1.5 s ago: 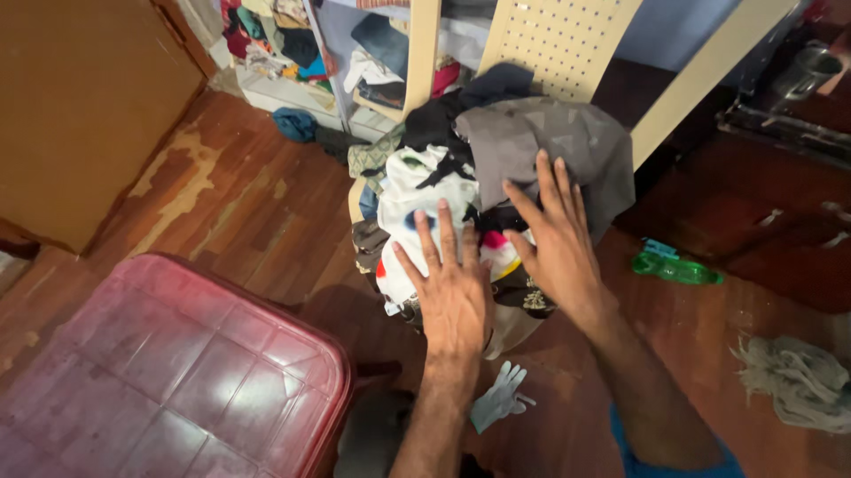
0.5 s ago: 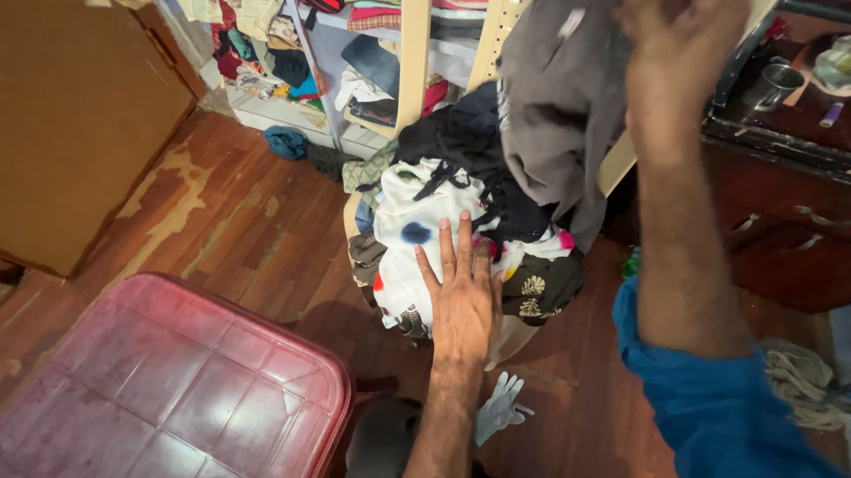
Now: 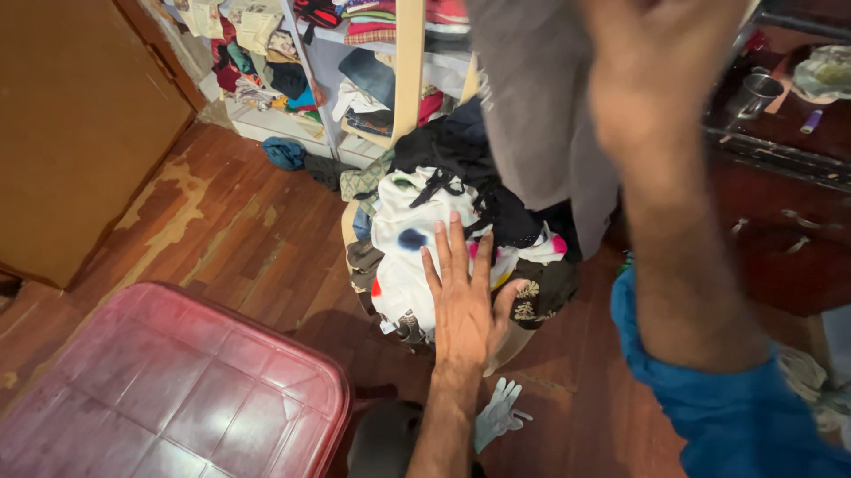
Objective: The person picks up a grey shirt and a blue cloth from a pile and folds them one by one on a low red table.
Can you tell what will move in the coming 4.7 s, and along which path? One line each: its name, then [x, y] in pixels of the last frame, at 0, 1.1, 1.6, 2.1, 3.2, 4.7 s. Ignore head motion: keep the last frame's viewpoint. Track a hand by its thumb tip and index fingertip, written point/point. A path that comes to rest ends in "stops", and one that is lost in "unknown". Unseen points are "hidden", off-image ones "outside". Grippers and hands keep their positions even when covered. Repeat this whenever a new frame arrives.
grey long-sleeved shirt: [545, 106] outside outside outside outside outside
left hand: [523, 281]/[486, 232] outside outside outside outside outside
right hand: outside/[585, 29] outside [96, 438]/[136, 424] [112, 454]/[145, 419] [112, 397]/[76, 346] [120, 421]/[141, 407]

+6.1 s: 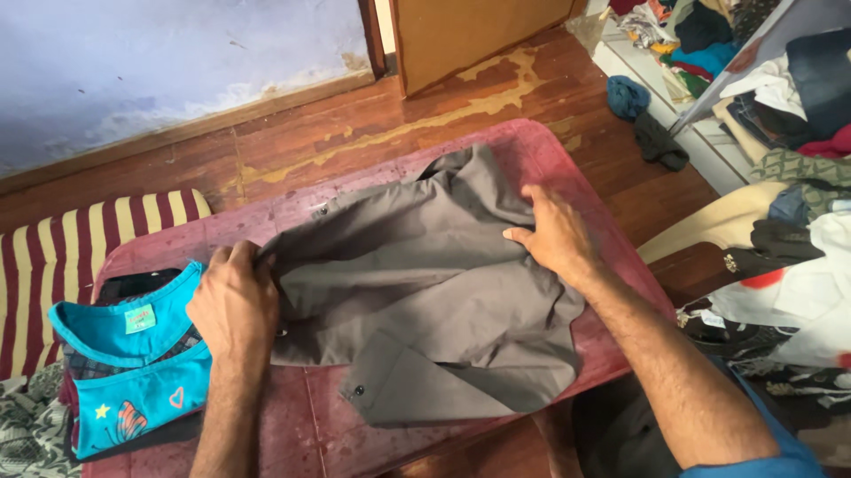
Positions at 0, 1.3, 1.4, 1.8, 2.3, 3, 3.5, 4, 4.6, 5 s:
grey long-sleeved shirt: [425, 285] [408, 274] [408, 274] [412, 262] [427, 296] [435, 309] [442, 299] [443, 312] stops
left hand: [269, 259]/[254, 257] [460, 416]/[452, 387] [485, 456]/[480, 431] [410, 333]/[388, 301] [444, 369]/[435, 361] [367, 271]/[337, 232] [432, 273]/[408, 228] [430, 272]/[404, 231] [431, 273]/[403, 228] [429, 269]/[391, 227]
right hand: [505, 232]/[524, 190] [492, 284]/[476, 241] [495, 286]/[477, 244] [471, 317]/[464, 287] [513, 344]/[511, 345] [488, 188]/[489, 171] [459, 158]/[469, 151] [452, 175]/[468, 173] [443, 157]/[444, 148] [505, 96]/[509, 87]

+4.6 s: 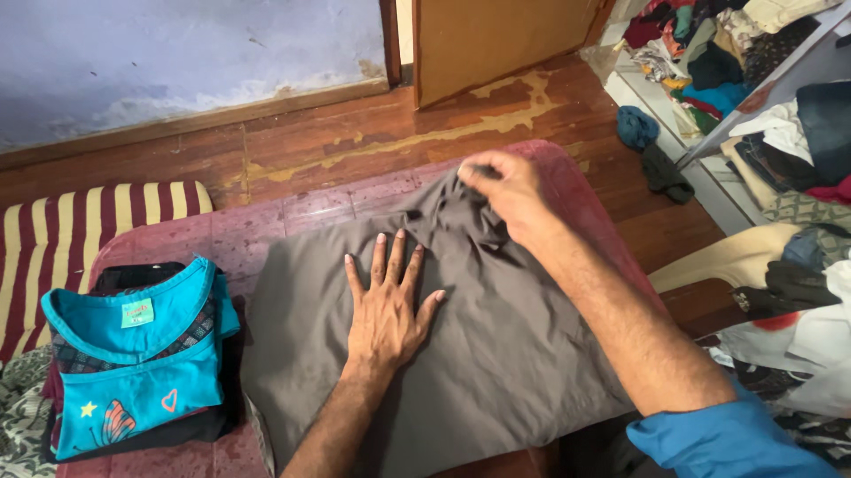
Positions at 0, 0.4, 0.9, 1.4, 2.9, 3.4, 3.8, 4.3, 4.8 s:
grey long-sleeved shirt: [449, 332] [450, 336] [444, 327] [424, 330] [469, 311] [457, 320] [431, 325] [434, 327] [444, 311]
left hand: [443, 293]/[417, 244] [441, 288]/[405, 241] [434, 291]/[412, 244] [403, 280]/[380, 235] [405, 277]/[372, 235] [439, 289]/[418, 243] [299, 257]/[289, 221] [283, 243]/[284, 231] [260, 247]/[268, 244]
right hand: [464, 173]/[465, 164] [536, 119]/[541, 109] [511, 180]/[510, 153] [423, 275]/[414, 233] [591, 238]/[591, 207] [497, 279]/[509, 233] [503, 271]/[516, 235] [474, 178]/[492, 145] [538, 138]/[537, 122]

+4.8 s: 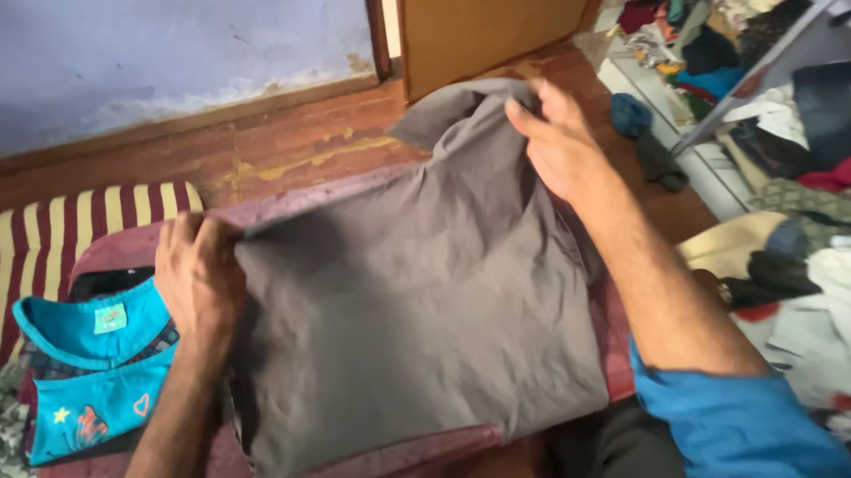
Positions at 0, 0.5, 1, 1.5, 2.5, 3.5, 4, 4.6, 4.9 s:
grey long-sleeved shirt: [419, 299] [430, 338] [403, 339] [417, 357] [425, 326] [413, 326] [416, 336] [415, 333] [411, 341]
left hand: [233, 243]/[241, 239] [267, 347]/[275, 332] [262, 347]/[265, 339] [447, 376]/[359, 260] [419, 354]/[390, 285] [249, 306]/[222, 279] [268, 312]/[228, 289] [261, 317]/[226, 297] [270, 327]/[259, 298]
right hand: [507, 120]/[506, 105] [533, 256]/[542, 223] [445, 259]/[449, 252] [481, 280]/[473, 273] [549, 266]/[541, 245] [533, 234]/[532, 227] [518, 229]/[518, 219] [516, 210]/[521, 200] [485, 226]/[478, 221]

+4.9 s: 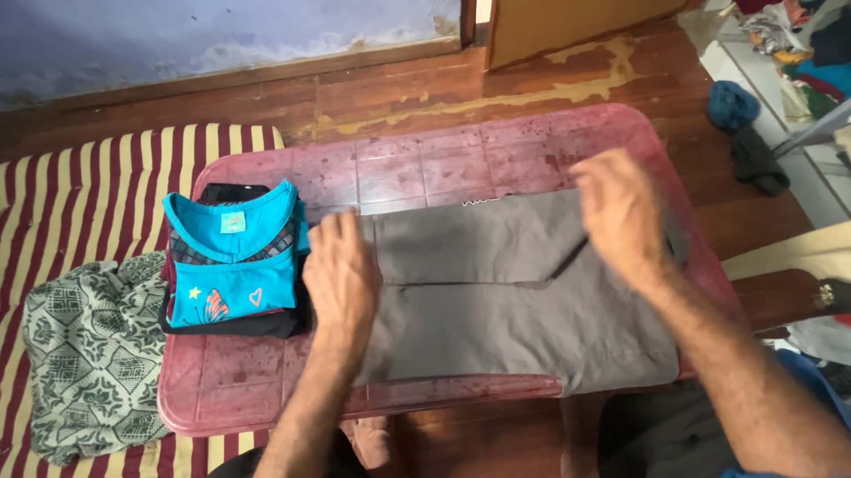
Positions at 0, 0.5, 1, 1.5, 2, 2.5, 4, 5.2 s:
grey long-sleeved shirt: [492, 285] [479, 280] [484, 276] [506, 269] [492, 276] [502, 281] [484, 206] [481, 216]
left hand: [366, 252]/[361, 224] [397, 237]/[362, 205] [461, 244]/[451, 199] [487, 250]/[463, 203] [449, 245]/[432, 204] [387, 211]/[377, 205] [475, 259]/[443, 211] [381, 241]/[318, 213]
right hand: [581, 188]/[575, 183] [527, 236]/[540, 192] [509, 250]/[516, 205] [584, 210]/[618, 168] [560, 226]/[578, 186] [601, 198]/[612, 172] [503, 249]/[511, 204] [527, 257]/[567, 204]

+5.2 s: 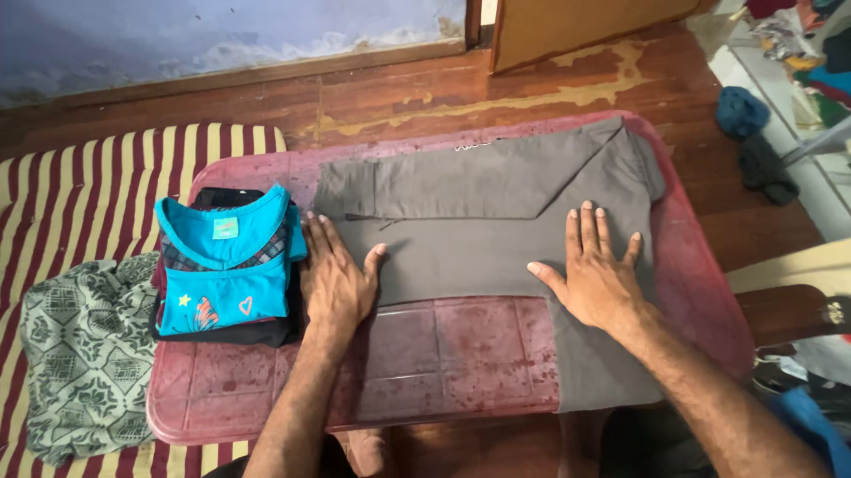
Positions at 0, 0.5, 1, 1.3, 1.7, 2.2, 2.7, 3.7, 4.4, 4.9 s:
grey long-sleeved shirt: [485, 223] [491, 212] [496, 217] [498, 218] [487, 216] [491, 216] [494, 215] [497, 217] [482, 203] [481, 199]
left hand: [382, 247]/[317, 217] [491, 268]/[472, 218] [428, 250]/[381, 208] [412, 243]/[357, 207] [458, 264]/[416, 218] [531, 293]/[514, 237] [467, 256]/[448, 213] [486, 281]/[503, 252] [373, 253]/[378, 253] [343, 222]/[330, 212]
right hand: [533, 267]/[576, 212] [498, 278]/[512, 226] [585, 235]/[618, 190] [588, 238]/[622, 195] [543, 268]/[564, 216] [527, 272]/[538, 220] [568, 246]/[582, 200] [541, 293]/[541, 249] [686, 270]/[674, 257] [717, 146]/[730, 116]

